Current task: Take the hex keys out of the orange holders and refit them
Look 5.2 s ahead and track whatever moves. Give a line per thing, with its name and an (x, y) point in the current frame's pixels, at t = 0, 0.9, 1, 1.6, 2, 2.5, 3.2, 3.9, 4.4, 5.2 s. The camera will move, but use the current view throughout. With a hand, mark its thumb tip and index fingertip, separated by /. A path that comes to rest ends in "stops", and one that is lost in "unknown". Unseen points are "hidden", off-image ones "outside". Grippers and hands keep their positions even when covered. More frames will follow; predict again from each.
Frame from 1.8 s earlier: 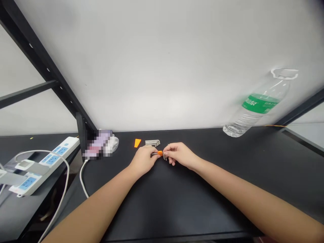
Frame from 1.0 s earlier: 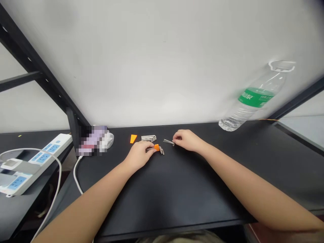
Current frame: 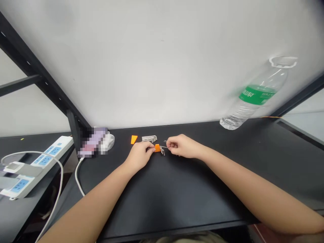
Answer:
small silver hex key: (166, 147) (166, 146) (165, 146) (165, 146) (165, 146) (158, 147) hidden hidden hidden hidden
right hand: (173, 150)/(170, 150) (171, 148)/(170, 150) (171, 148)/(170, 150) (169, 146)/(169, 146) (165, 146)/(166, 147) (161, 147)/(162, 148) (161, 151)/(159, 150) (162, 154)/(164, 155) (162, 154)/(163, 157) (176, 142)/(175, 143)

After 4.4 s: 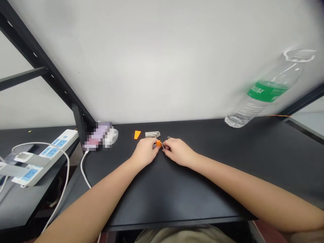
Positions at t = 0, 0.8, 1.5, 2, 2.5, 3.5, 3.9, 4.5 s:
small silver hex key: hidden (172, 138) (172, 139) (167, 143) (168, 143) hidden hidden hidden
left hand: (158, 147)/(158, 148) (159, 148)/(161, 146) (159, 146)/(161, 146) (159, 146)/(161, 146) (161, 147)/(162, 148) (160, 146)/(163, 139) (159, 149)/(162, 136) (158, 146)/(161, 133)
right hand: (166, 150)/(167, 152) (179, 138)/(178, 139) (180, 145)/(179, 145) (174, 146)/(172, 147) (171, 144)/(170, 145) (160, 146)/(162, 145) (161, 144)/(160, 144) (164, 143)/(160, 140)

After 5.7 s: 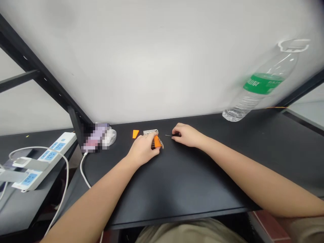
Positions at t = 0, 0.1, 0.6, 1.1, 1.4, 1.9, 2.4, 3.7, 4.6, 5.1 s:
orange hex key holder: (157, 142) (157, 141) (160, 140) (159, 142) (160, 143) (160, 146) (159, 144) (161, 140) (170, 132) (184, 120)
left hand: (157, 148)/(159, 133) (158, 148)/(159, 134) (158, 147)/(162, 134) (159, 148)/(162, 135) (159, 149)/(162, 136) (159, 150)/(164, 138) (160, 148)/(164, 138) (160, 144)/(163, 134) (142, 138)/(147, 129) (136, 138)/(138, 132)
right hand: (175, 137)/(174, 136) (176, 138)/(176, 139) (172, 142)/(170, 140) (174, 142)/(171, 141) (175, 142)/(172, 143) (169, 140)/(168, 140) (161, 136)/(166, 141) (164, 141)/(167, 144) (174, 130)/(172, 132) (185, 121)/(184, 118)

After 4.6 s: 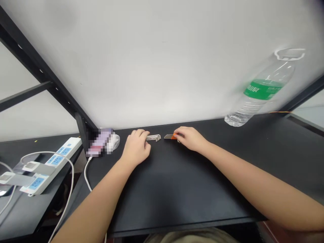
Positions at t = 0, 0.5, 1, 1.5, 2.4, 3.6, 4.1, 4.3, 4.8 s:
orange hex key holder: (174, 137) (187, 126) (182, 130) stops
large silver hex key: hidden hidden hidden hidden hidden (150, 130) (150, 131) (149, 133) (142, 133)
left hand: (146, 144)/(151, 134) (140, 144)/(141, 137) (140, 139)/(142, 136) (140, 137)/(142, 134) (140, 135)/(142, 134) (140, 132)/(141, 130) (142, 133)/(143, 131) (146, 136)/(146, 134) (146, 137)/(145, 133)
right hand: (177, 135)/(175, 137) (188, 126)/(187, 123) (183, 132)/(180, 132) (180, 136)/(174, 134) (162, 136)/(161, 137) (158, 132)/(154, 133) (159, 131)/(155, 133) (157, 135)/(153, 136) (160, 138)/(159, 139)

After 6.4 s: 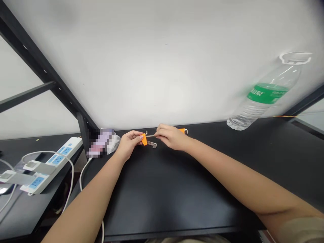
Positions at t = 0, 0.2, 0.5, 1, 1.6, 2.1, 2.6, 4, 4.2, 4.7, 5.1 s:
orange hex key holder: (144, 139) (145, 142) (148, 143) (144, 138) (145, 138) (149, 143) (150, 142) (142, 135) (143, 136) stops
silver hex key: hidden hidden hidden (157, 141) (152, 136) (150, 141) hidden hidden hidden hidden hidden
left hand: (144, 137)/(143, 135) (146, 140)/(146, 137) (148, 141)/(147, 138) (144, 137)/(143, 133) (144, 137)/(144, 134) (149, 141)/(149, 138) (153, 149)/(154, 137) (144, 141)/(145, 130) (145, 142)/(146, 131) (147, 143)/(147, 132) (148, 144)/(148, 131)
right hand: (159, 137)/(154, 139) (158, 138)/(153, 140) (156, 143)/(154, 142) (163, 144)/(163, 144) (159, 135)/(157, 138) (155, 143)/(149, 140) (155, 142)/(152, 138) (162, 146)/(162, 147) (166, 149)/(165, 149) (159, 141)/(157, 141) (159, 140)/(156, 141)

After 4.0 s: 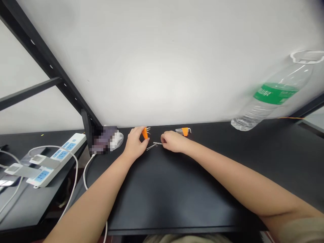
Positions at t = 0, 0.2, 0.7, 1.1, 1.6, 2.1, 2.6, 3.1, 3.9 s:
orange hex key holder: (145, 133) (146, 134) (148, 135) (148, 135) (152, 139) (152, 138) (149, 136) stops
left hand: (147, 139)/(148, 128) (148, 140)/(149, 129) (150, 141)/(151, 130) (151, 141)/(151, 129) (155, 145)/(154, 134) (155, 145)/(155, 133) (152, 143)/(152, 132) stops
right hand: (165, 144)/(165, 145) (169, 148)/(167, 147) (162, 139)/(160, 139) (162, 138)/(159, 139) (159, 140)/(157, 139) (158, 139)/(157, 141) (168, 147)/(168, 147) (164, 140)/(163, 142) (163, 138)/(162, 141)

